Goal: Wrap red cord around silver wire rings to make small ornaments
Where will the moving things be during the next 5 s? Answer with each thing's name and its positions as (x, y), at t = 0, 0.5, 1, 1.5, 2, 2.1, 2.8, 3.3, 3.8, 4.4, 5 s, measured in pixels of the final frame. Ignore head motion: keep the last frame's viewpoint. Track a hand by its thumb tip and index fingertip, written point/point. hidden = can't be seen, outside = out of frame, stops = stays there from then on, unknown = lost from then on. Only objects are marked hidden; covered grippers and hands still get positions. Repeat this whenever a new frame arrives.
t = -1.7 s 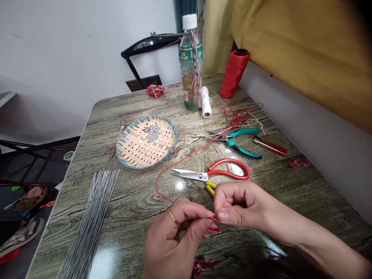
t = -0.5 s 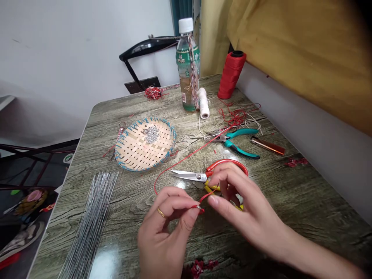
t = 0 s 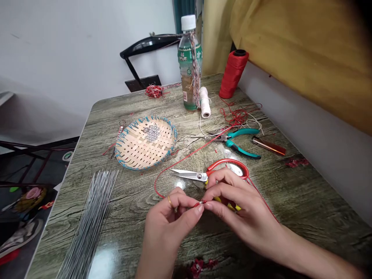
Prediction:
small wire ring wrapped in red cord: (200, 204) (200, 204) (201, 202) (190, 199) (200, 203) (200, 203) (202, 209) (206, 217) (211, 220) (195, 205) (200, 203)
length of red cord: (205, 202) (203, 202) (207, 212) (212, 175) (207, 201) (206, 202) (207, 206) (208, 211) (211, 218) (195, 190) (203, 201)
left hand: (201, 205)/(201, 216) (204, 205)/(201, 212) (204, 202)/(199, 208) (189, 192)/(189, 197) (198, 201)/(199, 203) (198, 203)/(198, 196) (193, 207)/(202, 201) (198, 212)/(207, 210) (206, 214)/(208, 218) (188, 202)/(195, 206) (201, 206)/(201, 205)
right hand: (207, 203)/(205, 206) (203, 216)/(207, 203) (203, 221)/(213, 226) (262, 149)/(251, 136) (210, 206)/(207, 206) (213, 207)/(210, 208) (212, 211)/(209, 207) (207, 209)/(219, 219) (202, 216)/(213, 217) (204, 216)/(207, 198) (210, 206)/(207, 207)

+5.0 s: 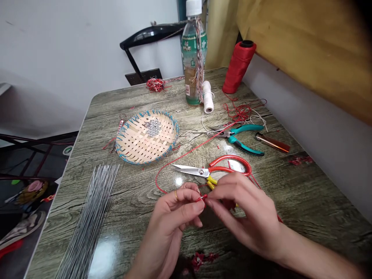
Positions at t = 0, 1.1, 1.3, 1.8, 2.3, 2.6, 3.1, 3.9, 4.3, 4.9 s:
small wire ring wrapped in red cord: (203, 198) (197, 199) (205, 200) (201, 210) (205, 212) (209, 215) (211, 210) (215, 213) (208, 205) (205, 200)
length of red cord: (206, 196) (208, 172) (194, 175) (210, 205) (212, 209) (216, 212) (225, 226) (221, 218) (211, 204) (208, 196)
left hand: (204, 202)/(204, 201) (193, 195)/(197, 196) (200, 200)/(206, 203) (198, 200)/(195, 202) (200, 198)/(204, 195) (203, 198)/(206, 196) (204, 208)/(219, 205) (207, 212)/(216, 219) (200, 205)/(210, 207) (209, 204)/(205, 214)
right hand: (213, 201)/(211, 203) (257, 146)/(255, 126) (215, 204)/(198, 185) (215, 203)/(218, 215) (210, 210)/(212, 222) (214, 212)/(217, 217) (211, 207)/(221, 216) (206, 205)/(220, 214) (206, 198)/(205, 198) (213, 199)/(214, 198)

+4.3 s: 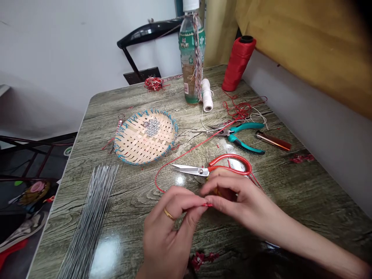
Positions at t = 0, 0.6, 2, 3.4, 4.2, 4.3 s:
small wire ring wrapped in red cord: (208, 205) (204, 201) (200, 205) (217, 223) (220, 232) (218, 230)
length of red cord: (210, 205) (207, 196) (213, 202) (225, 219) (212, 204) (211, 203)
left hand: (199, 205)/(209, 208) (208, 204)/(204, 215) (195, 203)/(204, 198) (217, 217)/(217, 220) (221, 224)/(220, 226) (218, 222)/(218, 223)
right hand: (205, 198)/(205, 199) (212, 199)/(213, 199) (211, 207)/(214, 209) (206, 212)/(217, 216) (207, 187)/(218, 198) (207, 186)/(217, 198)

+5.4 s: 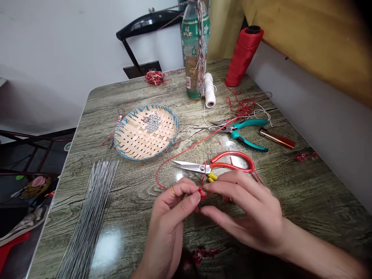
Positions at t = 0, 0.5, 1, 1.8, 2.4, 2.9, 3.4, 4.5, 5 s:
small wire ring wrapped in red cord: (201, 194) (202, 194) (205, 194) (203, 196) (216, 206) (211, 200) (215, 203) (201, 193) (202, 194)
length of red cord: (204, 178) (206, 190) (210, 198) (211, 194) (225, 213) (213, 193) (217, 203) (202, 183) (206, 193)
left hand: (201, 192)/(203, 197) (200, 192)/(201, 196) (204, 195)/(206, 202) (197, 195)/(210, 184) (213, 203)/(216, 209) (208, 199)/(215, 204) (213, 204)/(212, 209) (197, 193)/(201, 195) (205, 194)/(202, 195)
right hand: (208, 205)/(206, 189) (211, 205)/(210, 196) (212, 200)/(220, 208) (218, 197)/(211, 198) (214, 199)/(223, 210) (212, 192)/(221, 205) (211, 196)/(220, 209) (206, 199)/(205, 187) (210, 205)/(207, 200)

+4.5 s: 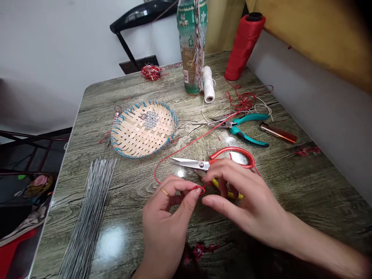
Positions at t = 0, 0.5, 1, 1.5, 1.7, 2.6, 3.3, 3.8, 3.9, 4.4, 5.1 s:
small wire ring wrapped in red cord: (199, 190) (201, 191) (201, 193) (200, 195) (202, 197) (211, 211) (206, 203) (197, 195) (197, 195) (199, 190) (202, 190)
length of red cord: (201, 180) (204, 190) (211, 193) (210, 189) (212, 193) (223, 217) (211, 203) (203, 203) (203, 203) (201, 190) (205, 190)
left hand: (195, 190)/(200, 192) (203, 191)/(200, 192) (203, 191)/(200, 196) (200, 192)/(200, 182) (200, 194)/(206, 186) (210, 205)/(209, 207) (207, 199)/(204, 176) (196, 187)/(195, 186) (197, 186)/(194, 186) (197, 186)/(196, 185) (200, 190)/(199, 187)
right hand: (204, 196)/(204, 183) (209, 201)/(206, 197) (213, 198)/(227, 205) (212, 192)/(211, 199) (214, 189)/(216, 200) (211, 211)/(215, 215) (204, 209)/(217, 214) (202, 212)/(208, 217) (203, 207)/(208, 215) (210, 196)/(213, 184) (212, 197)/(206, 193)

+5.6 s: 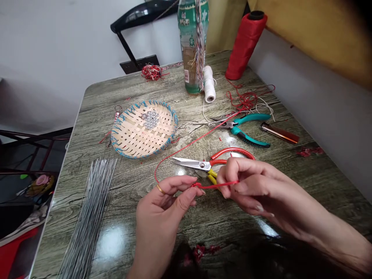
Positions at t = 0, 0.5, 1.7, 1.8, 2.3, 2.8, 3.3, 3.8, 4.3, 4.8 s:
small wire ring wrapped in red cord: (196, 188) (201, 192) (221, 206) (222, 209) (212, 198) (208, 198) (209, 199) (209, 199) (207, 196) (201, 196)
length of red cord: (219, 185) (225, 177) (232, 184) (231, 186) (221, 191) (211, 198) (212, 199) (216, 200) (211, 199) (213, 204)
left hand: (197, 188)/(194, 181) (199, 189)/(199, 183) (219, 204)/(220, 205) (217, 205)/(222, 204) (211, 200)/(213, 196) (207, 200)/(206, 196) (209, 203)/(207, 197) (210, 199)/(213, 194) (204, 196)/(210, 189) (198, 196)/(203, 194)
right hand: (226, 190)/(236, 195) (241, 166)/(235, 187) (246, 163)/(243, 185) (243, 161)/(241, 182) (234, 176)/(220, 162) (217, 202)/(215, 201) (219, 204)/(211, 206) (215, 196)/(216, 186) (213, 206)/(214, 216) (217, 214)/(221, 230)

